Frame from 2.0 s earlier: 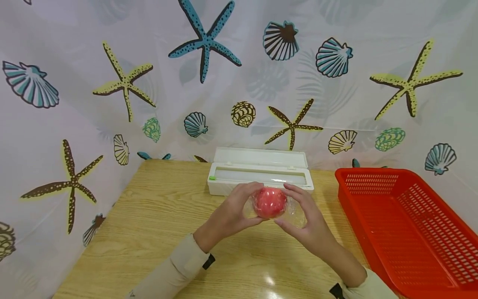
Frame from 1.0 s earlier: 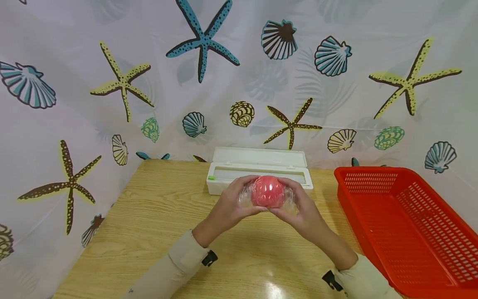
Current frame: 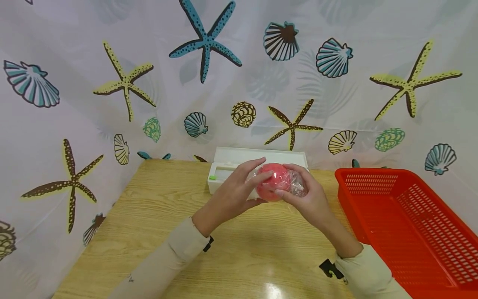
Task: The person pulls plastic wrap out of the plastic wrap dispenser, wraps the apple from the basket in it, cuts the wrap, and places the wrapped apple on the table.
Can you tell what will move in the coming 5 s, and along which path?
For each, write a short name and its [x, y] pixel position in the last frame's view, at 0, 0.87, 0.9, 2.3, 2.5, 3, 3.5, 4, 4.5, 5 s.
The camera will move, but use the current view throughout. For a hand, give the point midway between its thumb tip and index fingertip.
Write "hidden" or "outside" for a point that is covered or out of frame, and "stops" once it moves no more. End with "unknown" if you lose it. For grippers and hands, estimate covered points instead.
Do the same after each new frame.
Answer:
red apple: [273, 182] [272, 188] [272, 189] [274, 194] [273, 192] [276, 192] [276, 193] [273, 188] stops
clear plastic wrap: [294, 184] [294, 185] [294, 184] [293, 193] stops
right hand: [281, 177] [285, 179] [286, 179] [276, 192] [278, 189] stops

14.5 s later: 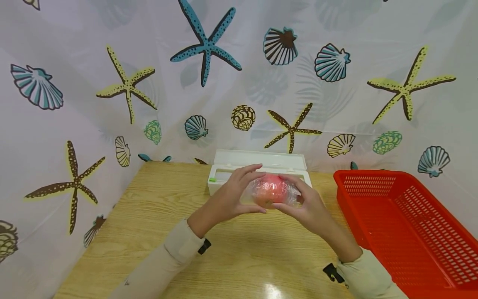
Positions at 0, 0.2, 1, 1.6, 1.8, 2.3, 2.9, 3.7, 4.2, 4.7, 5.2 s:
red apple: [270, 191] [269, 190] [270, 200] [268, 199] [266, 199] [263, 201] [262, 201] [258, 204] [248, 215] stops
clear plastic wrap: [290, 194] [290, 191] [288, 196] [284, 200] [282, 201] [278, 201] [275, 202] [252, 201] [237, 209] stops
left hand: [266, 190] [264, 193] [268, 199] [264, 198] [263, 199] [262, 202] [261, 202] [251, 196] [217, 175] [219, 177] [218, 179]
right hand: [276, 189] [277, 187] [275, 190] [274, 199] [273, 199] [270, 200] [268, 201] [266, 200] [244, 183] [218, 177] [214, 179]

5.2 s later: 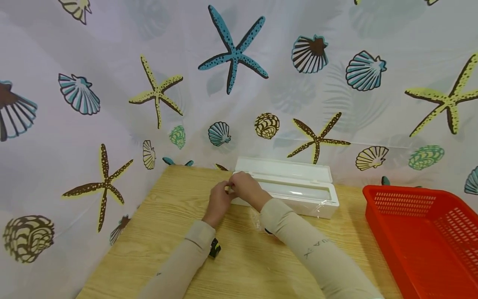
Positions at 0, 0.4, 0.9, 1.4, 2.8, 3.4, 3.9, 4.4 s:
right hand: [235, 186] [237, 187] [239, 188] [240, 186] [241, 187] [243, 187] [244, 188] [247, 187]

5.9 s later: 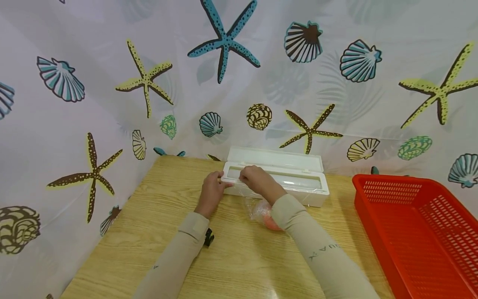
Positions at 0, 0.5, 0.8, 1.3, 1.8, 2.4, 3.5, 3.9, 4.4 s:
right hand: [245, 179] [246, 180] [246, 181] [252, 181] [256, 182] [260, 183] [271, 185] stops

